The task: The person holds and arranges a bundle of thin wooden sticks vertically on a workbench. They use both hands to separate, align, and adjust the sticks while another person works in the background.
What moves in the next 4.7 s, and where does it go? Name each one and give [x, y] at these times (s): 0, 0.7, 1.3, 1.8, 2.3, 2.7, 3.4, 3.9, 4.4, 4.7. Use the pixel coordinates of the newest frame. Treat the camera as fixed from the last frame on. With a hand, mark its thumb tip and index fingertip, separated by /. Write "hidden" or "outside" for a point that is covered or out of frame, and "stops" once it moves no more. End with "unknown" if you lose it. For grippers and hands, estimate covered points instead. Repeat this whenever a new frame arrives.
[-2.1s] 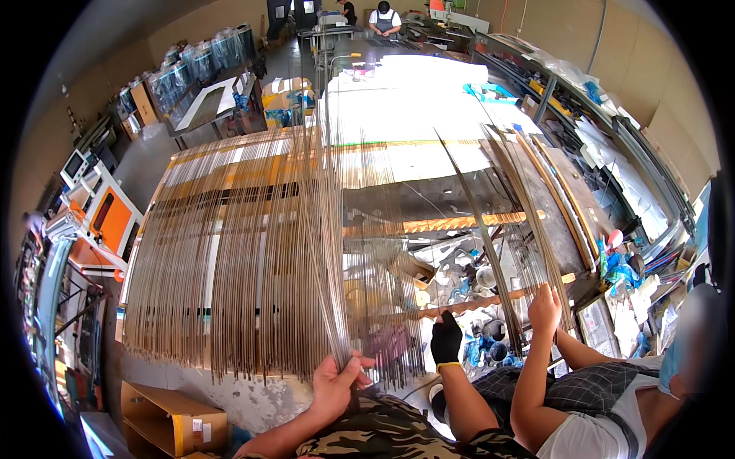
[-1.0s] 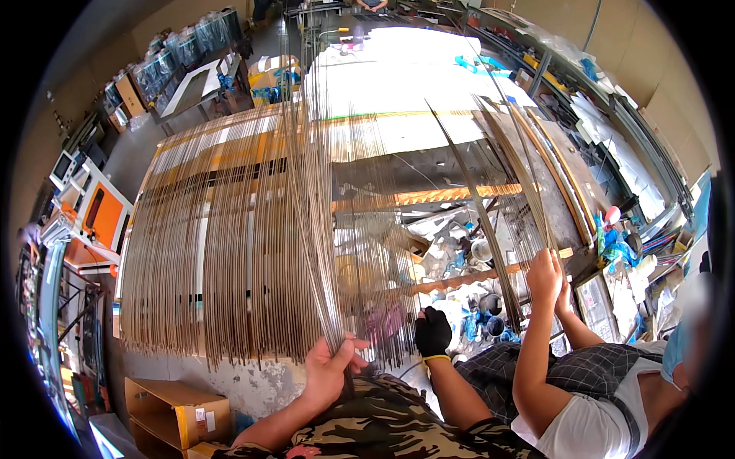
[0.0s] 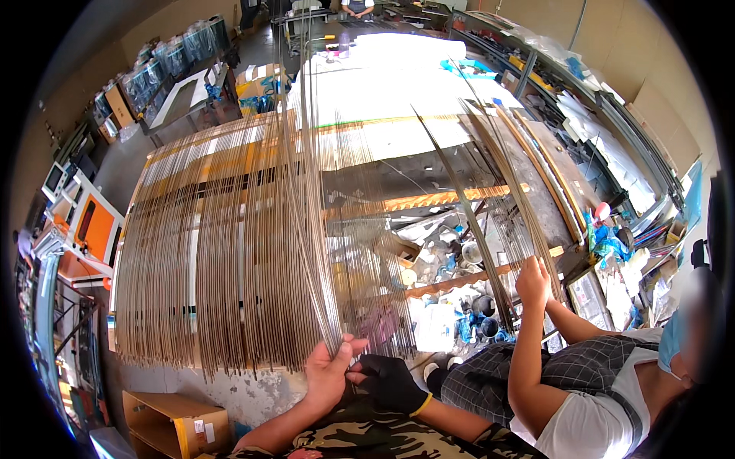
bundle of long thin sticks: [314, 233] [331, 232] [314, 230] [325, 229] [324, 231] [342, 227] [350, 225] [344, 223] [334, 220] [336, 220]
left hand: [346, 345]/[350, 339] [354, 346]/[359, 339] [346, 345]/[350, 338] [350, 344]/[354, 337] [349, 345]/[353, 337] [362, 331]/[366, 325] [375, 332]/[379, 324] [370, 337]/[373, 329] [362, 337]/[364, 329] [363, 337]/[365, 329]
right hand: [353, 377]/[356, 371] [418, 315]/[413, 312] [415, 312]/[416, 308] [415, 320]/[417, 318] [413, 323]/[418, 321] [363, 364]/[362, 357] [386, 359]/[386, 360] [431, 303]/[433, 296] [416, 306]/[419, 297] [415, 309]/[418, 298]

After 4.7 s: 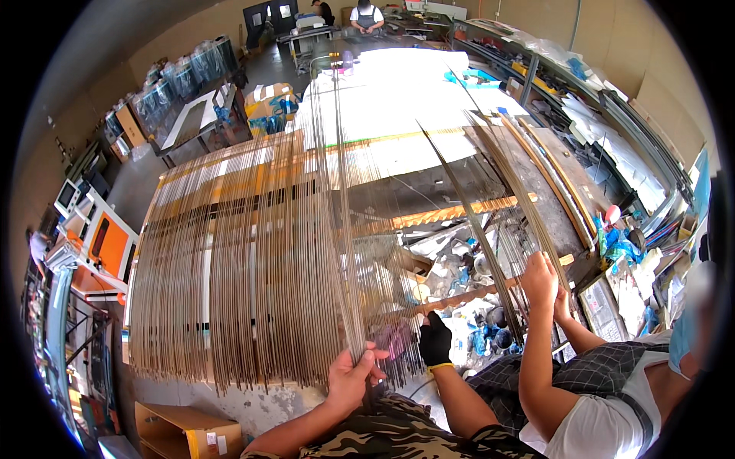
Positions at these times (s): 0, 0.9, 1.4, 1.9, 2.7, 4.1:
bundle of long thin sticks: [341, 241] [343, 250] [345, 250] [349, 250] [332, 247] [329, 254]
right hand: [423, 324]/[427, 314] [425, 337]/[427, 337] [395, 370]/[397, 365] [392, 377]/[393, 371] [429, 299]/[428, 288] [427, 329]/[429, 330]

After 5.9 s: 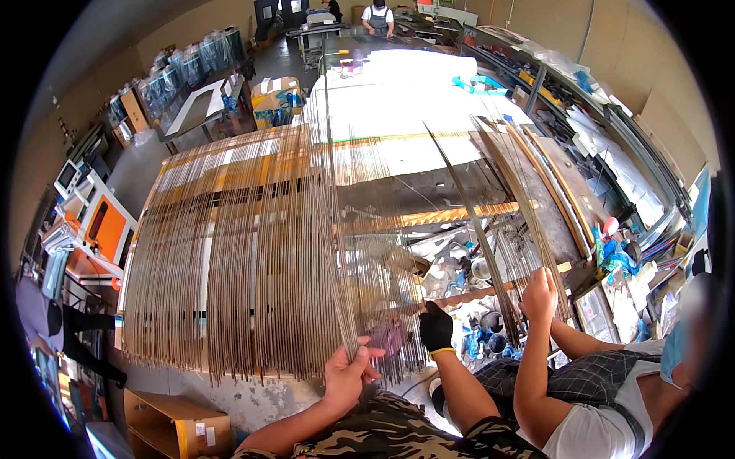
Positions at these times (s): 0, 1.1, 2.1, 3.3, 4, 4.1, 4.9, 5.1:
right hand: [422, 313]/[424, 305] [424, 330]/[427, 323] [374, 376]/[374, 375] [430, 329]/[431, 330] [428, 318]/[432, 318] [430, 322]/[433, 322] [430, 325]/[434, 324] [400, 351]/[404, 345]

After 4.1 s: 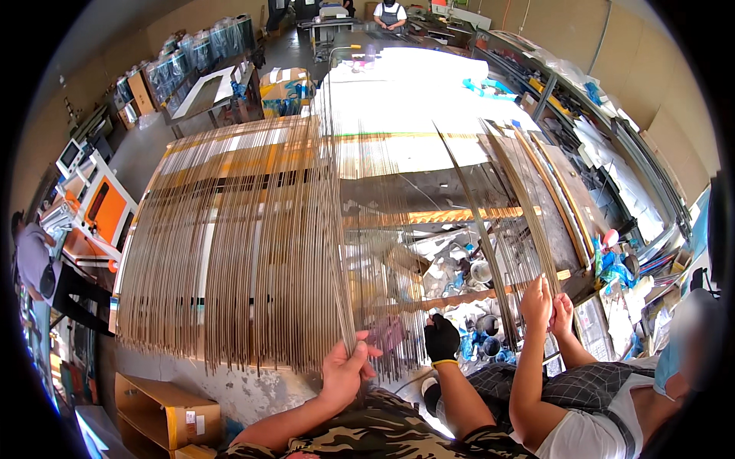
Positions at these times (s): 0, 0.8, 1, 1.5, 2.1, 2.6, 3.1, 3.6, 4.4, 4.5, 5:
bundle of long thin sticks: [333, 235] [339, 238] [338, 240] [356, 241] [346, 237] [337, 234] [337, 234] [338, 235] [342, 237] stops
right hand: [429, 320]/[432, 320] [429, 324]/[433, 323] [400, 347]/[403, 342] [373, 370]/[373, 369] [425, 319]/[426, 319] [429, 301]/[432, 301] [431, 323]/[435, 326] [429, 318]/[433, 319] [427, 323]/[430, 325] [427, 324]/[430, 325] [393, 353]/[397, 346]

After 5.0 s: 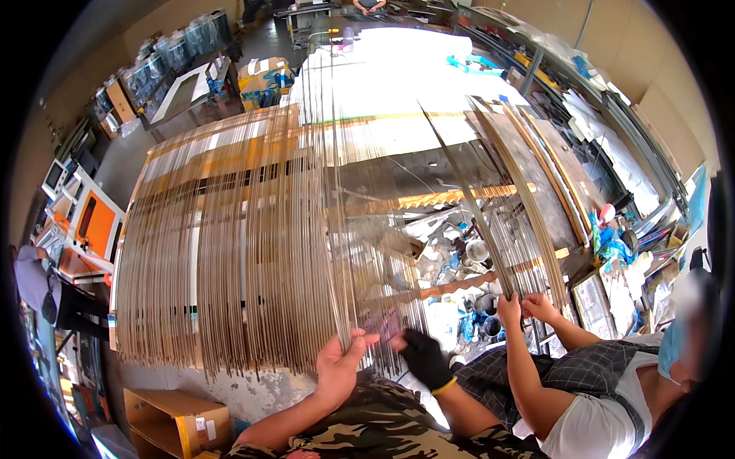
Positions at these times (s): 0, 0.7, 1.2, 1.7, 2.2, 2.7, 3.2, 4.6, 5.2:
bundle of long thin sticks: [333, 228] [345, 226] [330, 226] [331, 231] [333, 235] [336, 232] [346, 228] [310, 228] [301, 229]
left hand: [360, 341]/[361, 333] [368, 344]/[373, 335] [353, 344]/[363, 338] [358, 347]/[367, 341] [360, 349]/[368, 341] [362, 347]/[369, 337] [368, 343]/[374, 332] [357, 345]/[358, 342] [352, 348]/[355, 348]
right hand: [392, 347]/[396, 340] [437, 295]/[440, 289] [429, 306]/[430, 305] [429, 311]/[431, 311] [427, 314]/[430, 310] [399, 350]/[398, 343] [370, 370]/[370, 372] [443, 277]/[443, 274] [432, 300]/[433, 299]

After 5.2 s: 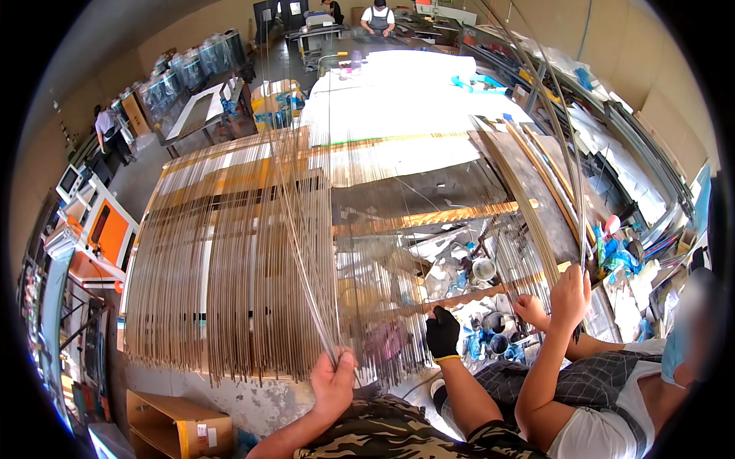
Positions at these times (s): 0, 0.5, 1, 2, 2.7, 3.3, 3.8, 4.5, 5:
bundle of long thin sticks: [303, 243] [305, 244] [306, 247] [331, 240] [323, 239] [328, 240] [328, 239] [329, 239] [339, 239]
left hand: [348, 355]/[351, 356] [350, 356]/[353, 355] [351, 357]/[352, 354] [364, 341]/[367, 338] [358, 346]/[362, 343] [358, 347]/[362, 344] unknown
right hand: [431, 315]/[433, 314] [433, 323]/[433, 323] [431, 327]/[432, 325] [408, 348]/[408, 336] [432, 320]/[433, 312] [436, 330]/[436, 321] [433, 331]/[434, 327] [374, 368]/[373, 366] [369, 367]/[368, 366]

